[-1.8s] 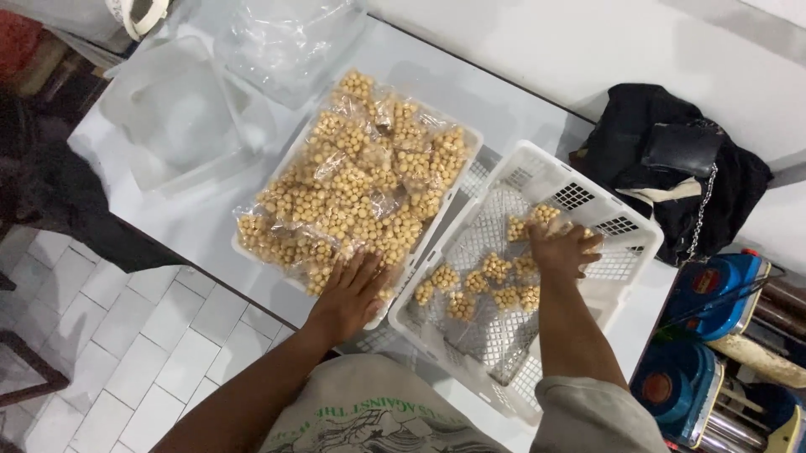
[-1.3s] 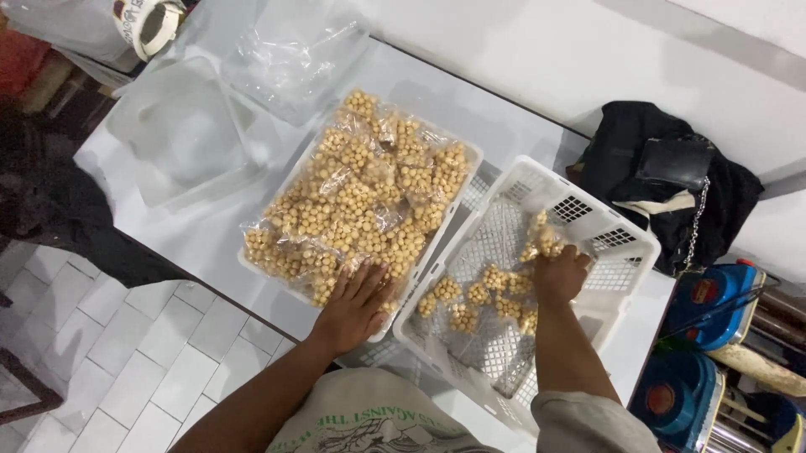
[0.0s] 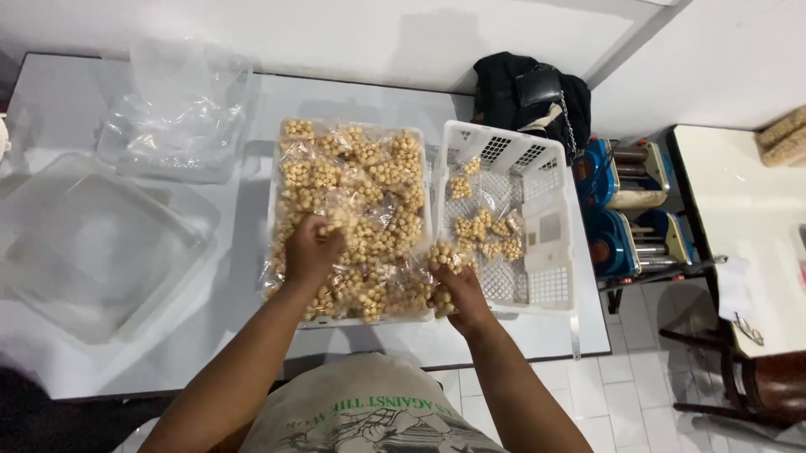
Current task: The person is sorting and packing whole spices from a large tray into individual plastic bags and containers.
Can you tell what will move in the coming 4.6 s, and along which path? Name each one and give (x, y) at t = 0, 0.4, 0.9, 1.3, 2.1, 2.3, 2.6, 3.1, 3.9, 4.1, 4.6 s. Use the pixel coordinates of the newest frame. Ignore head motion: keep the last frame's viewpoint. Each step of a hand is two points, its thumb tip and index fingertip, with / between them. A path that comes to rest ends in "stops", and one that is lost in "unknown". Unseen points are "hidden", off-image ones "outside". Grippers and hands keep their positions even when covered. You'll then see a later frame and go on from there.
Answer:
bunch of clear packets of beige balls: (446, 267) (415, 273) (353, 265) (333, 251) (352, 235) (350, 242) (351, 236) (347, 211) hidden hidden hidden
bunch of clear packets of beige balls: (491, 234) (491, 234) (491, 234) (491, 234) (491, 234) (491, 234) (491, 234) (491, 234) (491, 234) (471, 230) (463, 228)
left hand: (347, 233)/(333, 225) (372, 265)/(368, 243) (314, 262)/(316, 258) (291, 235)/(286, 230) (318, 260)/(325, 240) (343, 263)/(334, 224) (330, 242)/(333, 230) (329, 214)/(327, 177) (402, 264)/(393, 224) (403, 256)/(386, 214) (399, 294)/(392, 258)
right hand: (431, 268)/(430, 266) (407, 268)/(405, 268) (368, 279)/(370, 267) (369, 261)/(371, 254) (385, 228)/(389, 195) (381, 240)/(375, 217) (373, 250)/(364, 225) (364, 231)/(380, 206) (460, 227)/(493, 198) (437, 247)/(455, 208) (464, 229)/(468, 213)

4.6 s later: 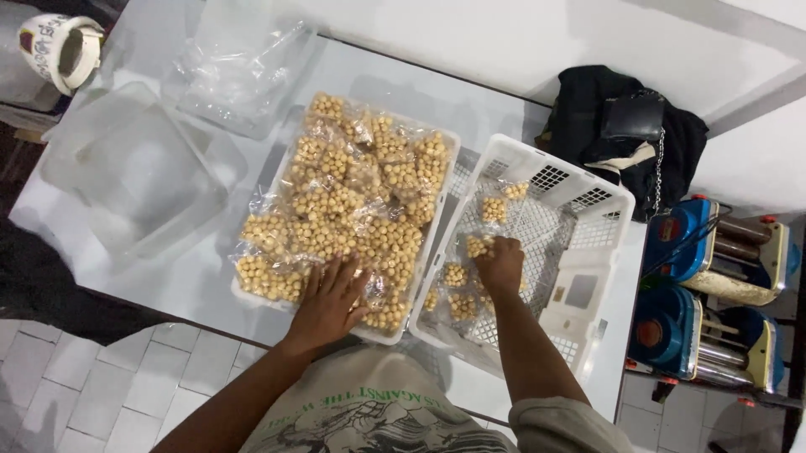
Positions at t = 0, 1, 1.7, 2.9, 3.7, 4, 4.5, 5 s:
bunch of clear packets of beige balls: (485, 255) (424, 258) (368, 235) (417, 207) (404, 188) (340, 190) (352, 174) hidden
left hand: (370, 308)/(372, 270) (288, 254)/(289, 240) (308, 219)/(318, 202) (351, 212)/(355, 205) (303, 185)/(301, 185) (324, 190)/(321, 184) (330, 169)/(326, 151) (369, 206)/(376, 162)
right hand: (480, 259)/(492, 243) (424, 250)/(409, 236) (368, 218)/(353, 220) (421, 202)/(421, 202) (410, 188)/(415, 169) (337, 213)/(349, 174) (381, 182)/(383, 179) (449, 303)/(481, 248)

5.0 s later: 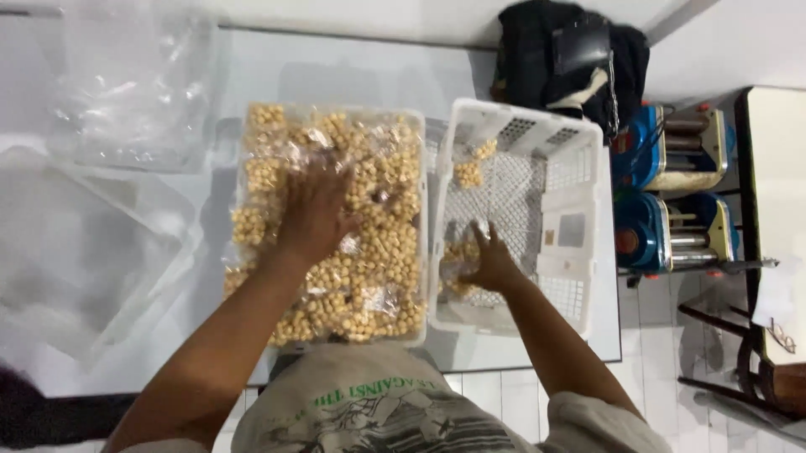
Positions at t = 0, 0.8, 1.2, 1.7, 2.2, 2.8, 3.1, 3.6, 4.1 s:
small bunch of clear packets of beige balls: (460, 267) (473, 256) (519, 254) (393, 290) (341, 263) (226, 146) (249, 127) (276, 113) hidden
left hand: (356, 218)/(349, 169) (411, 272)/(405, 230) (456, 316)/(444, 264) (363, 302)/(363, 286) (264, 206)/(252, 185) (245, 161)/(230, 127) (263, 159)/(266, 140) (255, 149)/(248, 124) (268, 233)/(246, 177)
right hand: (458, 282)/(473, 219) (472, 260)/(472, 247) (509, 223)/(507, 224) (424, 255)/(425, 250) (365, 243)/(367, 244) (270, 174)/(249, 135) (290, 154)/(278, 118) (313, 129)/(320, 115) (262, 145)/(279, 100)

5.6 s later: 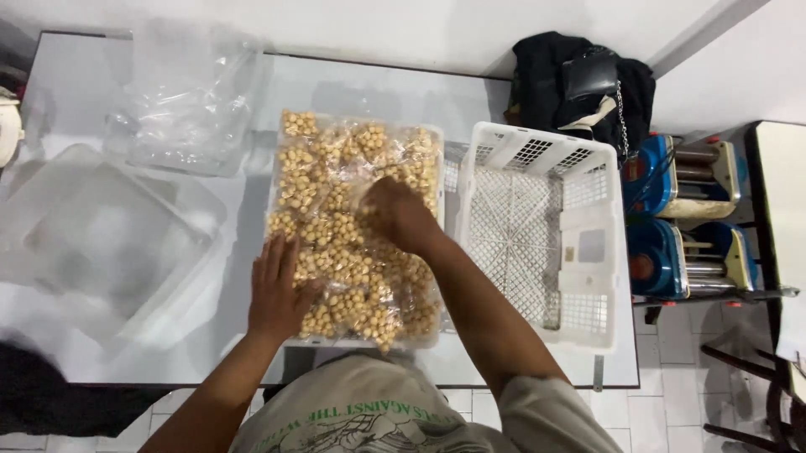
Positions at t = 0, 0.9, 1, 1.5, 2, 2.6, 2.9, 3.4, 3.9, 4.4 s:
white perforated crate with label: (536, 235) (536, 235) (536, 235) (536, 235) (536, 235) (536, 235) (537, 252) (587, 210) (417, 88) (344, 99)
left hand: (320, 280)/(297, 238) (300, 303)/(281, 258) (298, 303)/(276, 259) (297, 300)/(278, 265) (280, 274)/(269, 249) (270, 305)/(265, 259) (244, 333)/(243, 288) (252, 320)/(266, 288) (260, 333)/(267, 296) (287, 321)/(289, 289)
right hand: (369, 221)/(367, 199) (460, 307)/(461, 293) (456, 300)/(460, 296) (477, 232)/(483, 224) (480, 374)/(480, 374) (517, 347)/(515, 353) (509, 337)/(510, 340) (571, 354)/(572, 338) (517, 133)/(525, 147) (479, 192)/(482, 177)

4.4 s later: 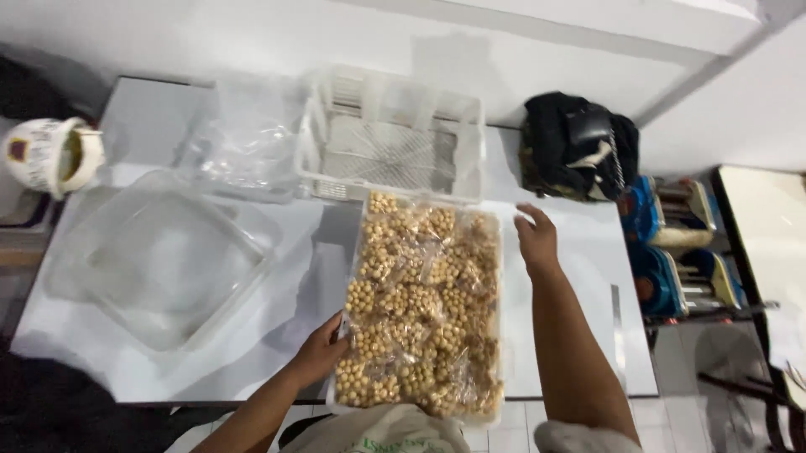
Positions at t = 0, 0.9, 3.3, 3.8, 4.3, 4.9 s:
white crate full of snack packets: (422, 306) (588, 304) (571, 266) stops
white perforated crate with label: (392, 138) (392, 138) (392, 165) (400, 184) (404, 193) (404, 193)
left hand: (352, 334)/(347, 307) (509, 327)/(503, 304) unknown
right hand: (518, 216)/(517, 204) (652, 368)/(619, 357) (389, 204)/(395, 186) (401, 215)/(404, 204) (427, 284)/(435, 263) (489, 320)/(499, 298)

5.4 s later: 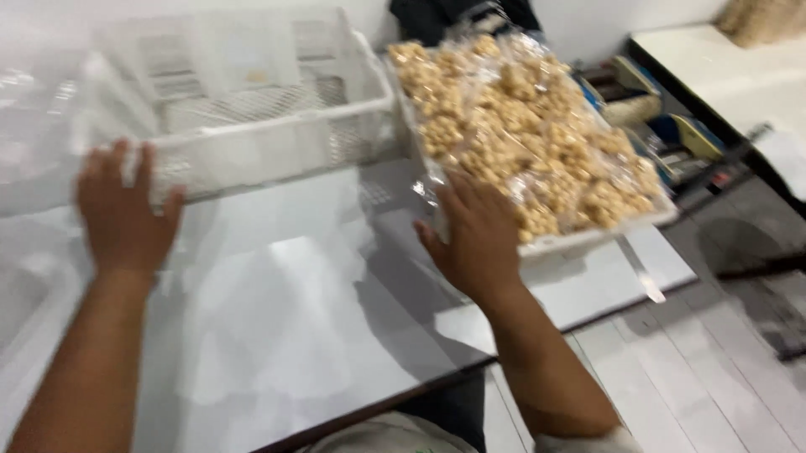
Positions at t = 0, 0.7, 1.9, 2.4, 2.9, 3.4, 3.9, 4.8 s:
clear plastic tub: (19, 302) (19, 302) (19, 302) (19, 302) (19, 302) outside (277, 325) (325, 251)
right hand: (417, 223)/(434, 188) (447, 204)/(453, 176) (443, 217)/(448, 165) (456, 209)/(462, 164) (449, 217)/(458, 168) (440, 222)/(449, 175) (435, 214)/(444, 168) (443, 210)/(462, 166)

